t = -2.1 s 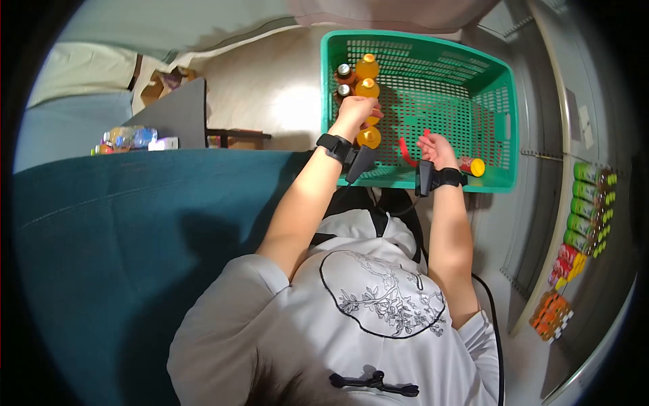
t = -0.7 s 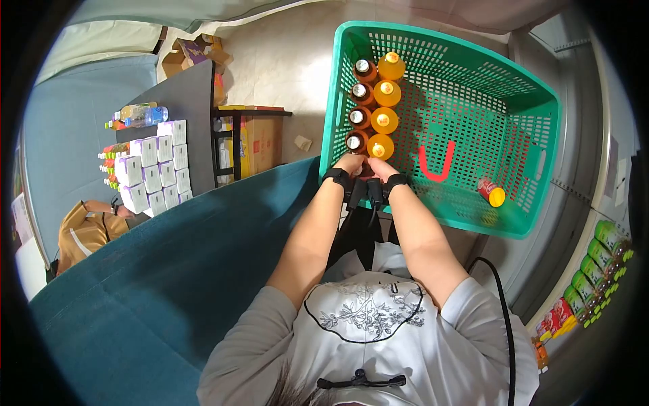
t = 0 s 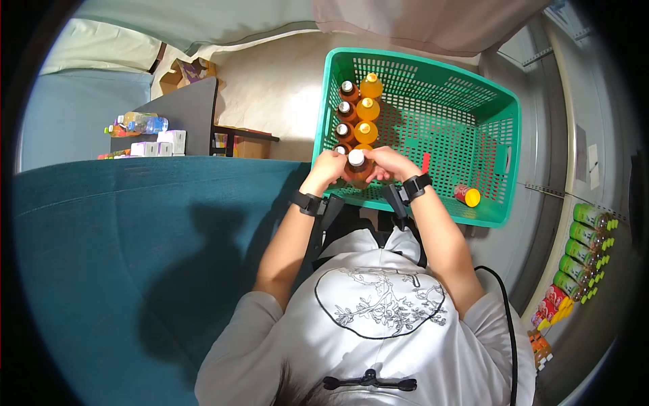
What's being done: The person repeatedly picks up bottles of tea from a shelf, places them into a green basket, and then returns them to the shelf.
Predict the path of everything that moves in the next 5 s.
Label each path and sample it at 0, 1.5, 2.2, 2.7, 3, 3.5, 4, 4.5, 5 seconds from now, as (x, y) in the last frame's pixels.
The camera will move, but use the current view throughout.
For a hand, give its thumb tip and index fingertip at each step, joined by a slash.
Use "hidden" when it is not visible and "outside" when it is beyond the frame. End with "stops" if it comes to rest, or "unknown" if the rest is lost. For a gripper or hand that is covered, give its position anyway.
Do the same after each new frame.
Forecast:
orange tea bottle with white cap: (358, 168) (479, 387) outside outside outside outside stops
left hand: (345, 155)/(349, 165) (485, 388)/(503, 378) outside outside outside outside outside outside outside
right hand: (364, 151)/(365, 164) outside/(483, 389) outside outside outside outside outside outside outside

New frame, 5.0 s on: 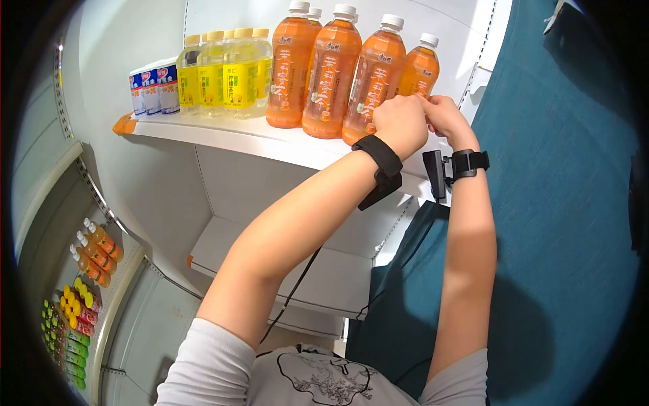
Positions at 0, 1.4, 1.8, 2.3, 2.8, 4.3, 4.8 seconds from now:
orange tea bottle with white cap: (417, 81) (411, 111) stops
left hand: (419, 125)/(410, 120) (149, 314)/(151, 306) (125, 392)/(125, 383) unknown
right hand: (413, 94)/(418, 114) (263, 261)/(255, 264) (175, 337)/(174, 339) unknown

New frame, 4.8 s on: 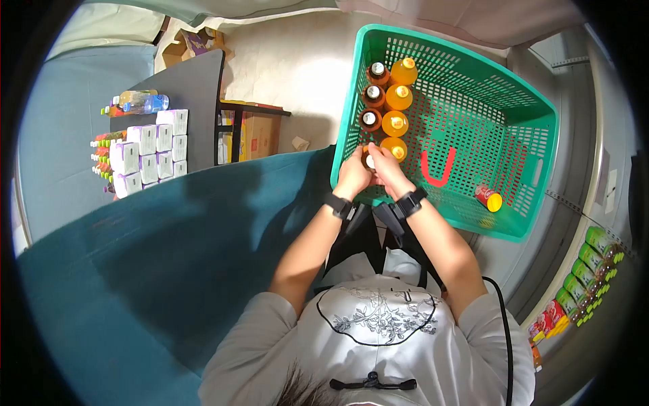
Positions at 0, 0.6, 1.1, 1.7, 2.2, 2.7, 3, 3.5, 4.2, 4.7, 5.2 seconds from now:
orange tea bottle with white cap: (370, 161) (455, 201) (521, 381) outside outside outside outside outside stops
left hand: (373, 166)/(365, 148) (439, 208)/(445, 149) (521, 400)/(550, 370) outside outside outside outside outside outside outside outside
right hand: (370, 145)/(369, 152) (481, 230)/(490, 178) (524, 404)/(540, 376) outside outside outside outside outside outside outside outside

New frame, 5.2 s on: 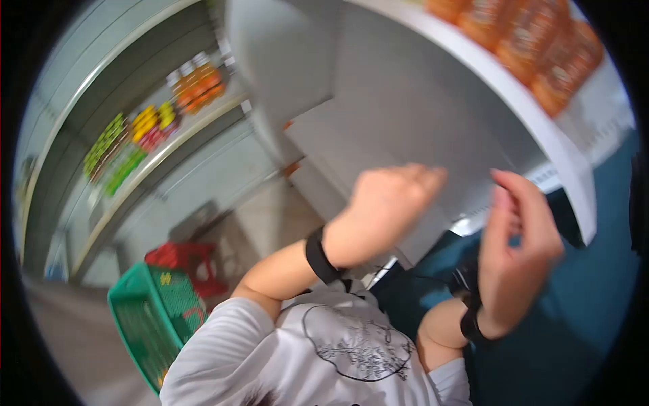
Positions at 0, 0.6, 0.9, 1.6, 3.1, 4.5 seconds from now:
left hand: (427, 197)/(435, 179) (396, 349)/(396, 320) (288, 343)/(274, 321) (146, 316)/(150, 311) (188, 378)/(196, 388) (191, 389)/(195, 388)
right hand: (501, 192)/(508, 177) (386, 376)/(403, 339) (220, 385)/(177, 331) (153, 285)/(157, 289) (193, 389)/(190, 384) (199, 383)/(193, 380)

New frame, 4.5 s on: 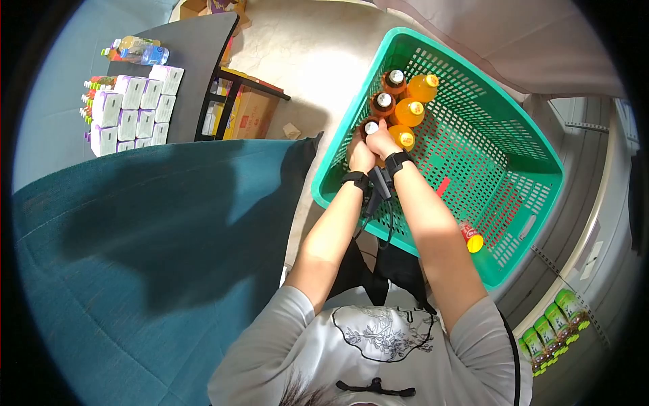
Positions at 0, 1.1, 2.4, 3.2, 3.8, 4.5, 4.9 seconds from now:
orange tea bottle with white cap: (370, 130) (387, 149) outside outside outside outside outside
left hand: (369, 132)/(367, 129) (385, 172)/(355, 123) outside outside outside outside outside
right hand: (368, 137)/(383, 119) (418, 176)/(417, 126) outside outside outside outside outside

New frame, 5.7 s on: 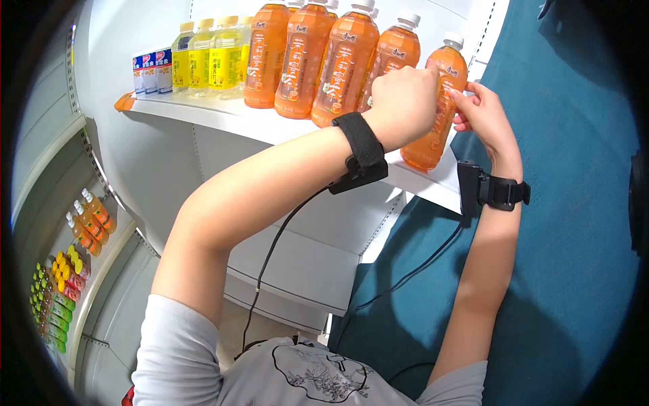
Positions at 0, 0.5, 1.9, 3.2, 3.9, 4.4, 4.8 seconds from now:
orange tea bottle with white cap: (436, 106) (445, 103) (422, 88) (422, 88) hidden hidden hidden
left hand: (431, 105)/(428, 67) (429, 121)/(425, 98) (427, 132)/(420, 124) (136, 374)/(138, 367) unknown
right hand: (450, 89)/(454, 92) (445, 117)/(446, 120) (459, 104)/(450, 107) (145, 354)/(153, 356) unknown

